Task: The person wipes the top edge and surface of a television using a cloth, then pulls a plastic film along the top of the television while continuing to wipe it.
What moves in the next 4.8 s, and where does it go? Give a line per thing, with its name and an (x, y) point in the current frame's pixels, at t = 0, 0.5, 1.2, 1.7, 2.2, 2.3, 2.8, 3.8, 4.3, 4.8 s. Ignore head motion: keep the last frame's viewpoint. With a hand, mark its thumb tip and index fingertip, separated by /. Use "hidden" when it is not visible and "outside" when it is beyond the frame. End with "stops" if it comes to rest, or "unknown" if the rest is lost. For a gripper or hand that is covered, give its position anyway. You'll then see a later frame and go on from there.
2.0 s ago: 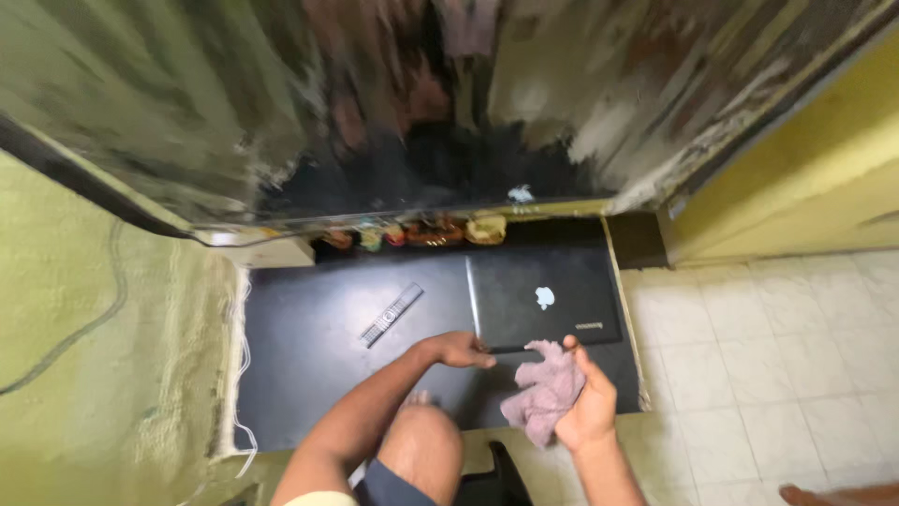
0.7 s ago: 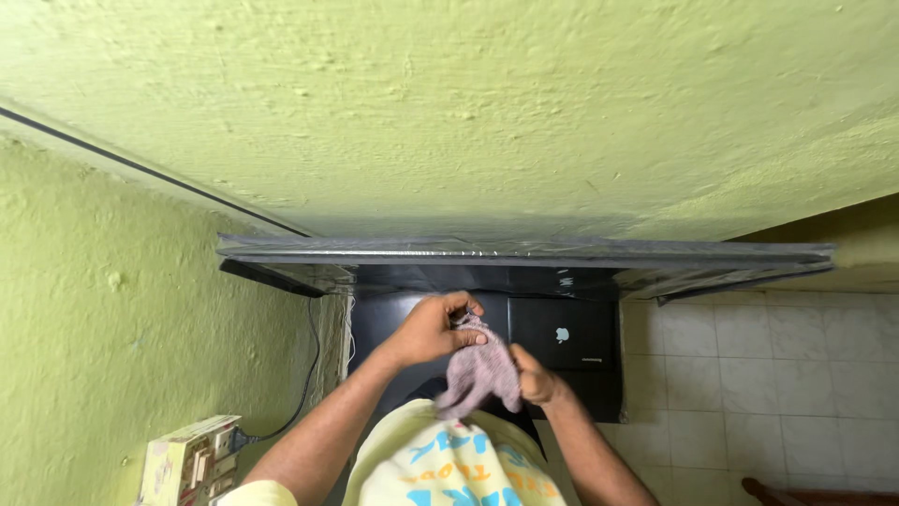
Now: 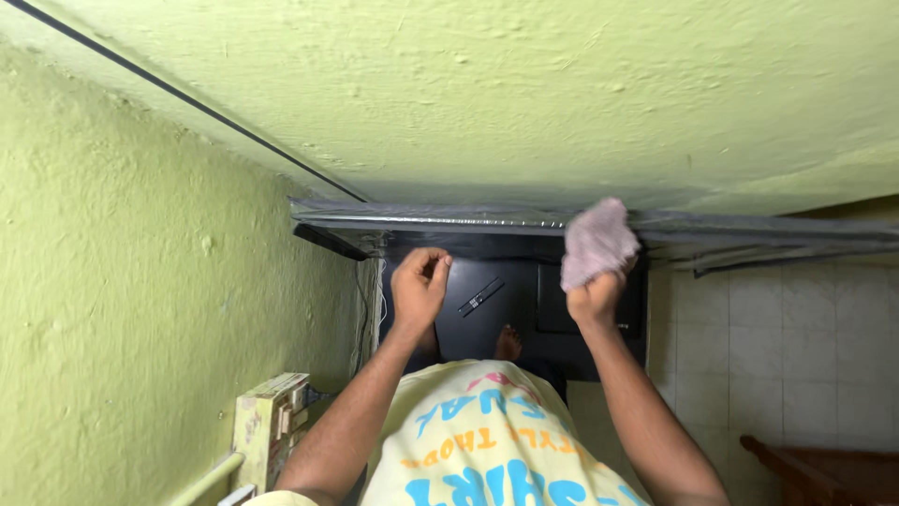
pink cloth: (598, 245) (533, 213) (508, 210) (484, 210) (497, 205) (492, 200) (491, 206) (552, 212) (604, 212) (712, 239)
left hand: (448, 258)/(445, 257) (439, 223)/(439, 211) (434, 221)/(438, 208) (421, 224)/(419, 204) (425, 230)/(423, 203) (427, 230)/(424, 203) (446, 222)/(446, 197) (518, 219)/(520, 209) (570, 222)/(576, 208) (584, 220)/(588, 209)
right hand: (576, 259)/(578, 240) (505, 234)/(517, 225) (487, 222)/(493, 218) (475, 226)/(481, 229) (483, 219)/(486, 225) (467, 221)/(471, 220) (484, 227)/(482, 225) (547, 224)/(545, 219) (599, 230)/(603, 223) (742, 245)/(721, 220)

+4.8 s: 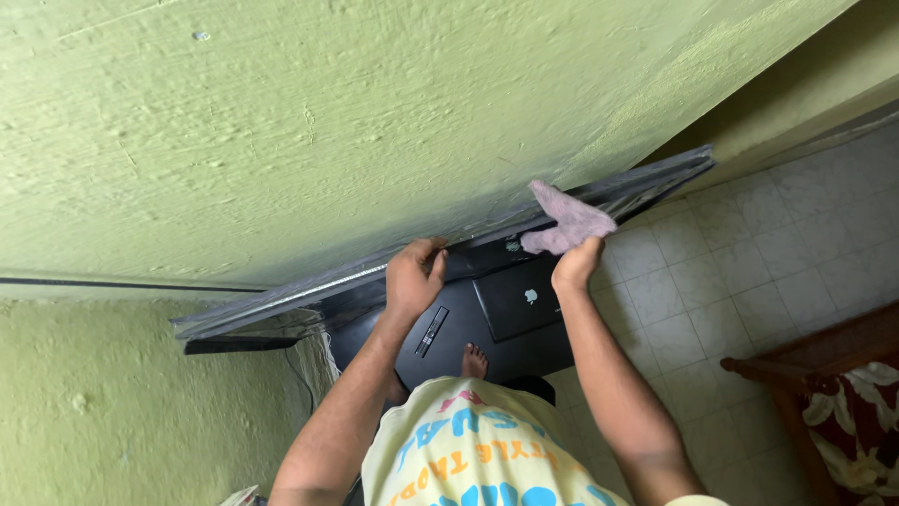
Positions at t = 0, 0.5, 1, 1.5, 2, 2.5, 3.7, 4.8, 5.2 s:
pink cloth: (569, 222) (509, 262) (489, 280) (499, 274) (524, 277) (580, 272) (599, 287) (707, 175) (700, 176)
left hand: (442, 252)/(443, 241) (468, 248)/(471, 255) (454, 260)/(457, 264) (464, 252)/(462, 256) (501, 237)/(504, 236) (564, 250)/(559, 238) (598, 237)/(607, 235) (651, 200)/(648, 184) (635, 196)/(635, 192)
right hand: (592, 219)/(571, 201) (554, 233)/(522, 225) (516, 270)/(497, 261) (535, 253)/(514, 252) (567, 282)/(546, 263) (605, 264)/(595, 253) (607, 276)/(584, 269) (707, 171)/(696, 166) (699, 183)/(693, 179)

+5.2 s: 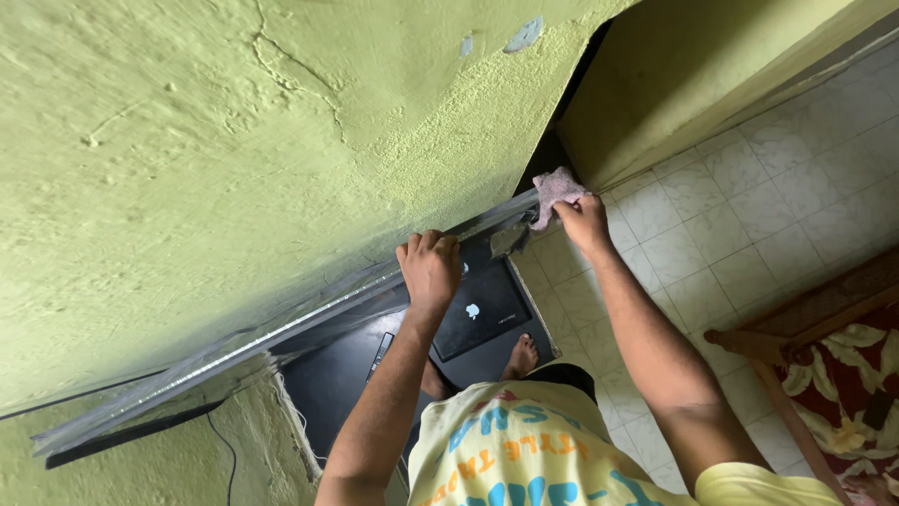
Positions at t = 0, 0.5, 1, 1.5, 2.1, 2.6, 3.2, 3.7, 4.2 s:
pink cloth: (556, 193) (573, 214) (540, 275) (513, 262) (521, 266) (525, 274) (591, 211) (551, 192) (526, 194)
left hand: (454, 245)/(454, 240) (441, 237)/(442, 229) (436, 235)/(441, 228) (436, 229)/(441, 224) (437, 229)/(442, 223) (437, 238)/(441, 233) (446, 243)/(446, 233) stops
right hand: (555, 201)/(551, 196) (569, 218)/(571, 208) (527, 245)/(533, 243) (520, 222)/(516, 224) (532, 234)/(528, 238) (535, 243)/(534, 249) (560, 234)/(580, 208) (551, 209)/(539, 201) (525, 218)/(515, 220)

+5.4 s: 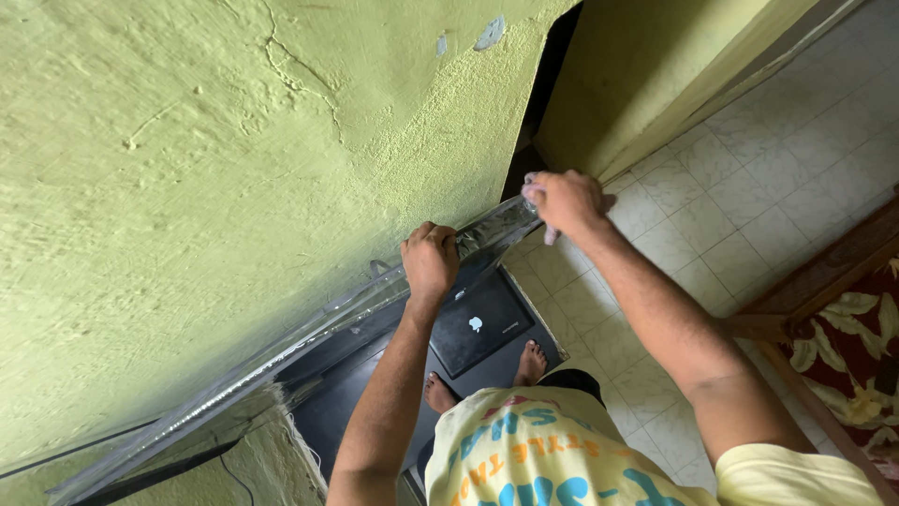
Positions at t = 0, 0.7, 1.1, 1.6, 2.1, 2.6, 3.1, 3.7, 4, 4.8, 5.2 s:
pink cloth: (541, 201) (505, 204) (502, 205) (530, 205) (522, 203) (532, 209) (535, 187) (553, 193) (538, 201) (532, 241) (513, 230)
right hand: (531, 198)/(528, 196) (501, 215)/(499, 209) (518, 215)/(509, 213) (536, 212)/(536, 213) (520, 227)/(515, 221) (536, 216)/(530, 207) (527, 216)/(522, 212) (557, 204)/(550, 196) (541, 226)/(532, 217) (546, 227)/(541, 219) (523, 234)/(516, 224)

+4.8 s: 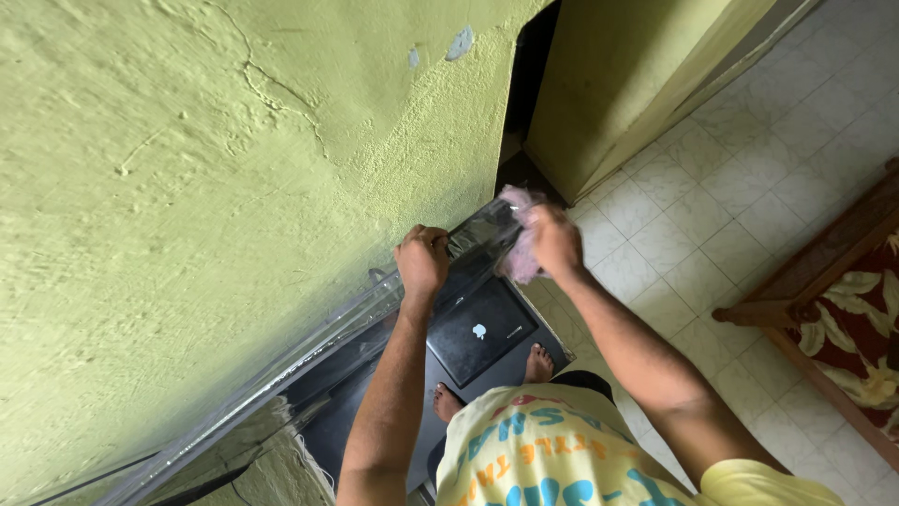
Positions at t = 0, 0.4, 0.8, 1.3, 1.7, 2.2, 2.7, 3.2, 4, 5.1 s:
pink cloth: (523, 239) (504, 229) (508, 231) (513, 224) (479, 316) (563, 265) (596, 307) (602, 314) (563, 241) (575, 259)
clear plastic film: (368, 309) (367, 310) (365, 309) (365, 311) (370, 310) (362, 308) (367, 300) (398, 306) (409, 278) (397, 295)
left hand: (441, 238)/(444, 236) (444, 240)/(445, 236) (443, 241)/(447, 239) (442, 241)/(445, 238) (441, 241)/(442, 237) (440, 242)/(439, 235) (448, 237)/(439, 226) (517, 185)/(507, 187) (520, 168)/(517, 175) (541, 180)/(536, 179)
right hand: (535, 224)/(530, 216) (513, 232)/(506, 222) (520, 230)/(498, 222) (516, 231)/(505, 223) (482, 288)/(475, 285) (599, 245)/(575, 226) (625, 268)/(613, 269) (598, 264)/(586, 273) (552, 191)/(545, 205) (564, 220)/(561, 224)

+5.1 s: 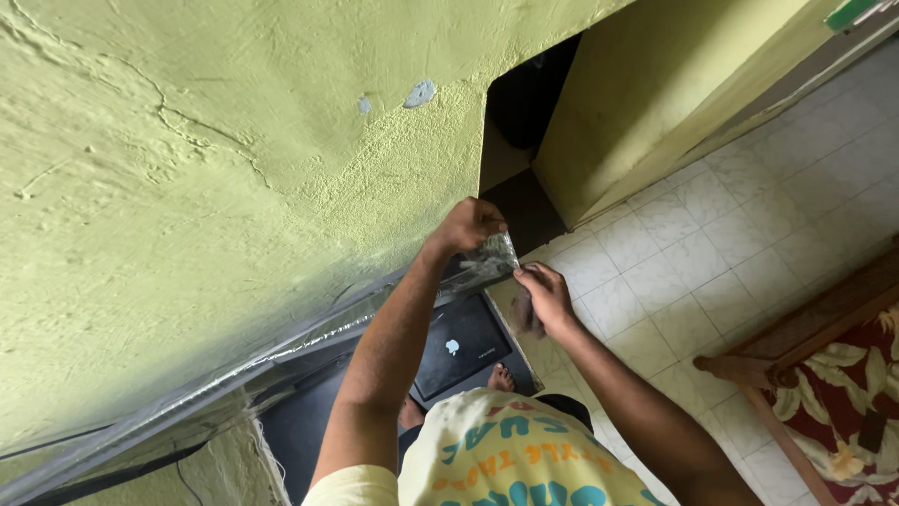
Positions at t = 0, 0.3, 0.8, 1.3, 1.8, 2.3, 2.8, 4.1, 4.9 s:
pink cloth: (525, 312) (544, 239) (524, 269) (522, 265) (513, 251) (541, 278) (551, 266) (417, 275) (460, 281)
clear plastic film: (337, 323) (334, 321) (337, 319) (339, 317) (335, 316) (337, 321) (326, 331) (296, 342) (290, 339)
left hand: (505, 227)/(501, 224) (500, 226)/(498, 222) (497, 226)/(499, 224) (501, 223)/(500, 221) (502, 220)/(502, 218) (493, 215)/(496, 214) (414, 320)/(424, 320) (396, 311)/(401, 320) (399, 315)/(404, 322)
right hand: (521, 271)/(518, 273) (565, 225)/(556, 207) (521, 241)/(515, 234) (514, 247)/(509, 236) (515, 252)/(508, 250) (561, 262)/(557, 258) (582, 251)/(571, 245) (415, 303)/(406, 299) (473, 263)/(468, 242)

